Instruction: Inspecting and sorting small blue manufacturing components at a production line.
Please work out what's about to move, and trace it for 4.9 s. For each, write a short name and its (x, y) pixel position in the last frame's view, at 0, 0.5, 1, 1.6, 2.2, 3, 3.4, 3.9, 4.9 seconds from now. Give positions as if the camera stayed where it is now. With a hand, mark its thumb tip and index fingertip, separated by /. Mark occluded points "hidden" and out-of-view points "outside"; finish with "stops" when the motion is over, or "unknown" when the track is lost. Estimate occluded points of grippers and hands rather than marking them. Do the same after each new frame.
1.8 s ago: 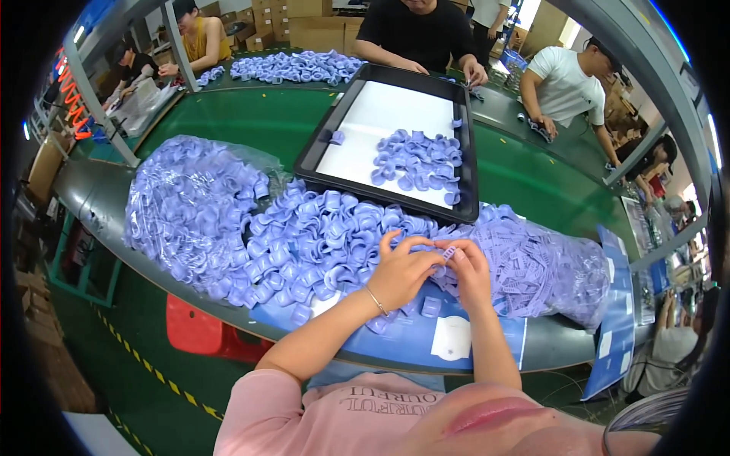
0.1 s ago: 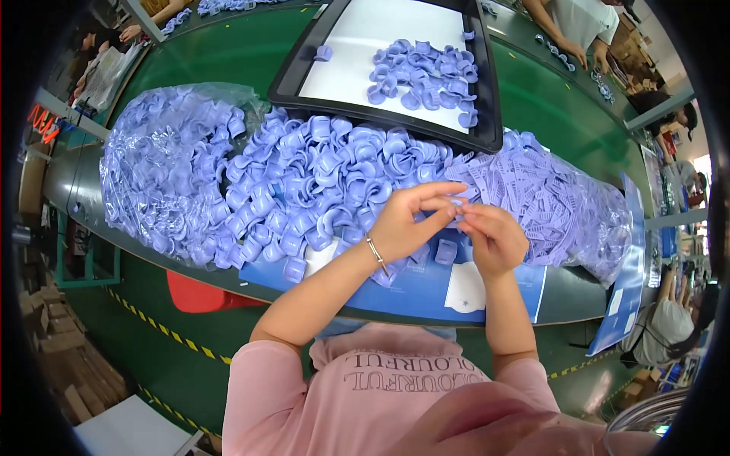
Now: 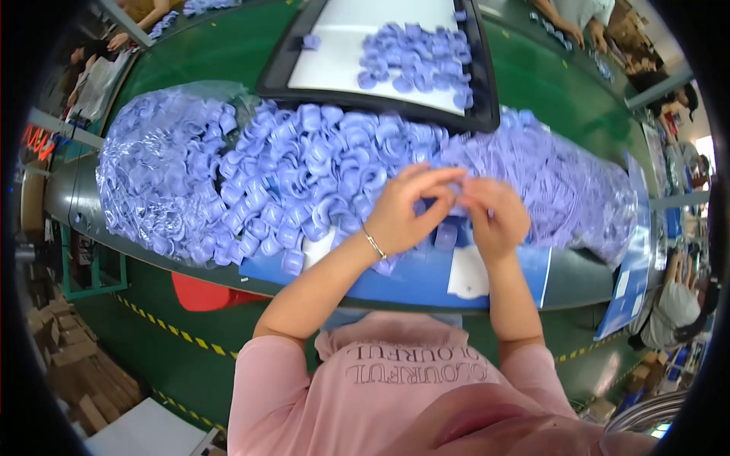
blue plastic shell with strap attached: (455, 192) (449, 190) (439, 185) (440, 174) (439, 175) (440, 178) (440, 179) (446, 180) (441, 174)
left hand: (447, 201)/(460, 169) (450, 203)/(461, 158) (434, 196)/(445, 148) (435, 182)/(436, 144) (435, 173)/(436, 155) (436, 195)/(447, 147) (436, 193)/(449, 152) (440, 185)/(464, 164) (442, 185)/(440, 142)
right hand: (461, 193)/(469, 192) (454, 180)/(459, 175) (452, 179)/(454, 173) (454, 182)/(457, 173) (452, 193)/(455, 190) (455, 177)/(458, 175) (455, 175)/(457, 170) (455, 177)/(458, 170) (438, 194)/(447, 159)

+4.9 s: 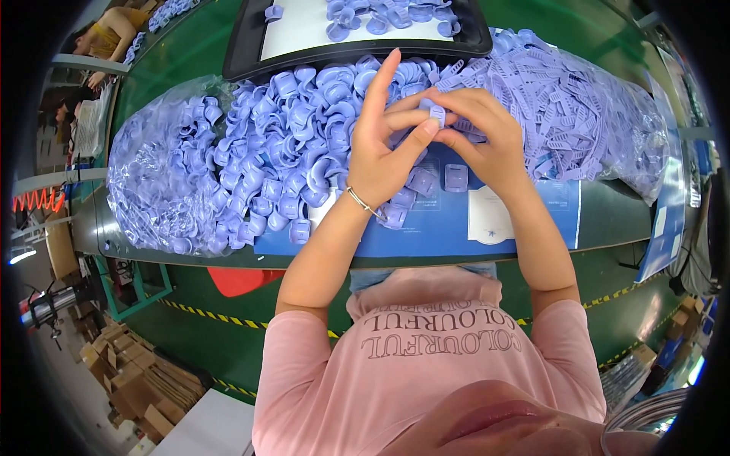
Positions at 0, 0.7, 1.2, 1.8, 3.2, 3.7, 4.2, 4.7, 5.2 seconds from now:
blue plastic shell with strap attached: (433, 113) (439, 117) (434, 115) (467, 98) hidden hidden hidden hidden hidden
curved blue plastic shell: hidden hidden hidden hidden (404, 107) (421, 120) (414, 102) (426, 109) (424, 111)
slotted lavender strap: hidden hidden hidden hidden (441, 93) (454, 114) (468, 114) (442, 117) (444, 113)
left hand: (435, 124)/(423, 79) (441, 134)/(426, 84) (429, 119)/(400, 68) (416, 140)/(418, 128) (414, 118)/(415, 93) (431, 130)/(423, 107) (415, 111)/(406, 93) (424, 120)/(419, 106) (420, 121)/(416, 111)
right hand: (436, 136)/(435, 96) (454, 124)/(446, 109) (437, 133)/(435, 97) (449, 95)/(469, 51) (453, 99)/(453, 94) (431, 123)/(434, 106) (481, 76)/(439, 105) (442, 103)/(437, 108) (443, 105)/(437, 104)

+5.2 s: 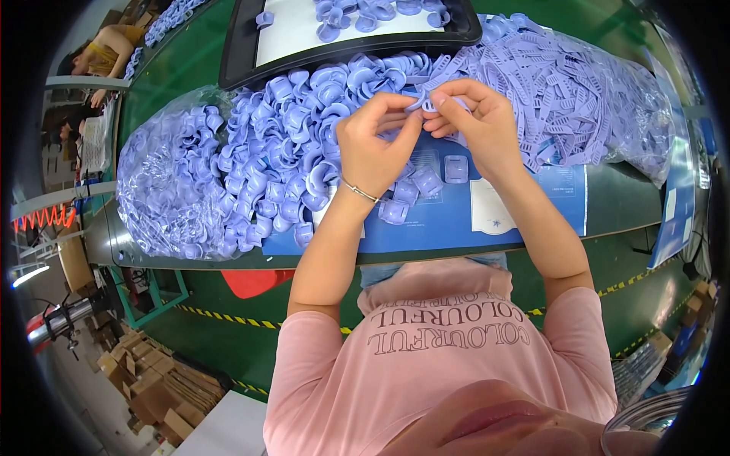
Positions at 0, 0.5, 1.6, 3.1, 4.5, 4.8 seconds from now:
slotted lavender strap: (438, 104) (446, 103) (450, 109) (435, 108) (427, 88) (429, 87)
left hand: (416, 114)/(411, 104) (419, 115)/(420, 101) (422, 111)/(424, 98) (436, 122)/(417, 83) (426, 118)/(425, 97) (419, 113)/(420, 85)
right hand: (436, 96)/(431, 96) (437, 99)/(436, 90) (438, 106)/(454, 90) (439, 115)/(439, 103) (436, 104)/(440, 92) (436, 115)/(434, 106)

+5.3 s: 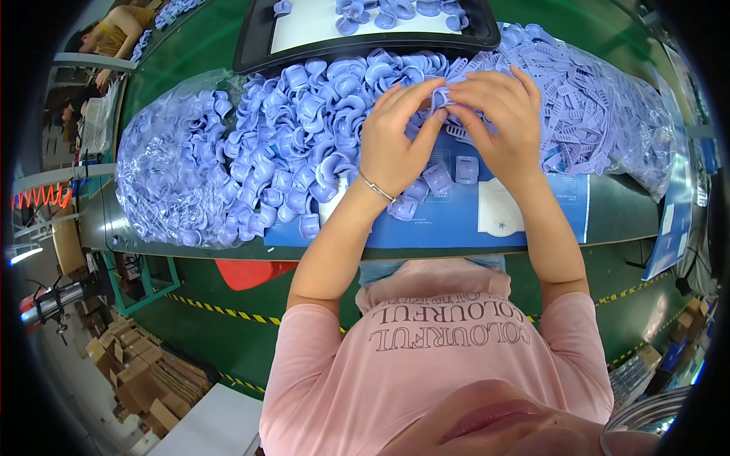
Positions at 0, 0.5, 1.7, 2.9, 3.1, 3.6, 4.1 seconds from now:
curved blue plastic shell: (439, 98) (436, 97) (448, 93) (447, 109) (438, 104) (447, 110) (447, 115)
slotted lavender strap: (447, 93) (444, 91) (461, 94) (457, 113) (447, 109) (453, 112) (446, 113)
left hand: (443, 115)/(443, 85) (440, 115)/(438, 82) (442, 118)/(457, 111) (448, 128)/(434, 68) (440, 123)/(429, 64) (450, 125)/(450, 78) (406, 90)/(377, 46)
right hand: (458, 108)/(458, 98) (453, 112)/(454, 102) (477, 92)/(465, 85) (461, 101)/(464, 99) (458, 106)/(457, 101) (459, 105)/(458, 93) (440, 138)/(446, 99)

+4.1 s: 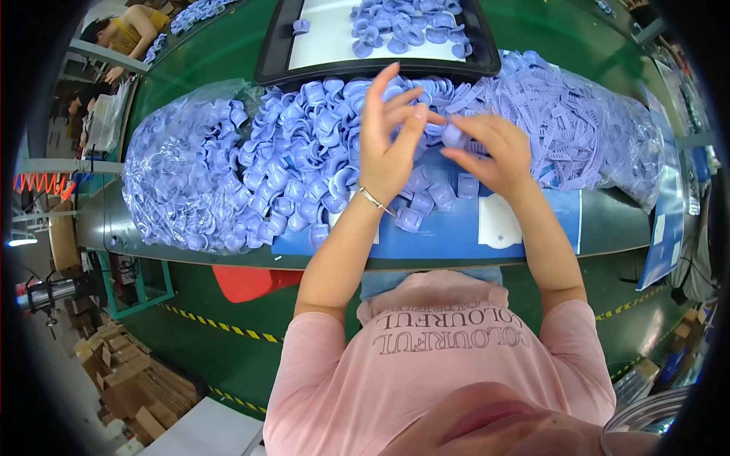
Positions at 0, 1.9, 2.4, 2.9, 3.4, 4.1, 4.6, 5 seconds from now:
curved blue plastic shell: (454, 135) (454, 173) stops
curved blue plastic shell: hidden (438, 128) (445, 119) (452, 138) (446, 133) (450, 130) (449, 131) (448, 135)
slotted lavender strap: hidden hidden (479, 106) (478, 141) (479, 130) (466, 137) (459, 131) (454, 134)
left hand: (421, 110)/(396, 68) (419, 136)/(435, 123) (435, 129)/(431, 120) (441, 141)/(436, 132) (449, 137)/(437, 128) (449, 140)/(449, 122) (444, 131)/(445, 123) (445, 137)/(443, 132)
right hand: (447, 156)/(455, 119) (495, 117)/(495, 95) (479, 116)/(475, 101) (475, 119)/(468, 120) (483, 107)/(470, 120) (464, 124)/(457, 142) (463, 128)/(457, 143) (455, 136)/(455, 138)

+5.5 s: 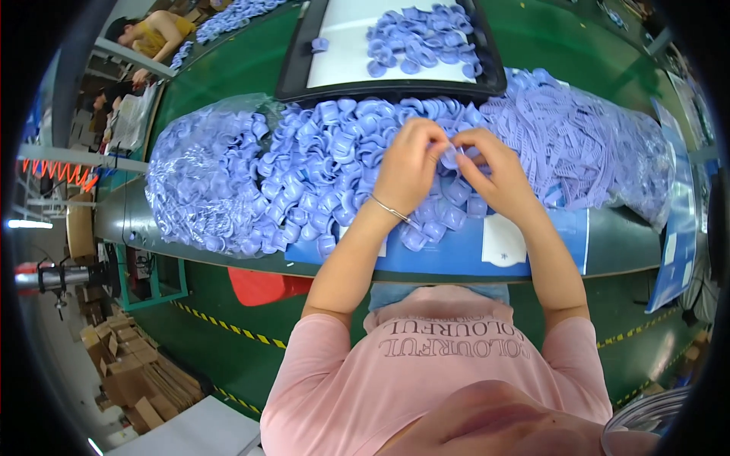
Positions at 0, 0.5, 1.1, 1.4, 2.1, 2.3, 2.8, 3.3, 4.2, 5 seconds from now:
curved blue plastic shell: (451, 156) (471, 146) (470, 150) (466, 154) (455, 142) (453, 143) (454, 143) (455, 143) (466, 147) (464, 156)
slotted lavender strap: (459, 150) (464, 137) (475, 139) (473, 143) (459, 131) (460, 133) (461, 132) (463, 131) (473, 147) (469, 160)
left hand: (440, 146)/(436, 140) (467, 168)/(460, 119) (458, 165)/(463, 134) (460, 164)/(460, 139) (454, 156)/(455, 133) (449, 156)/(452, 132) (453, 156)/(455, 134) (453, 156)/(455, 134) (456, 165)/(466, 160) (458, 166)/(455, 139)
right hand: (461, 160)/(456, 143) (474, 150)/(475, 140) (481, 136)/(483, 133) (473, 144)/(479, 139) (464, 152)/(466, 136) (462, 159)/(462, 142) (467, 155)/(465, 143) (470, 154)/(467, 139) (481, 144)/(479, 136) (470, 151)/(477, 145)

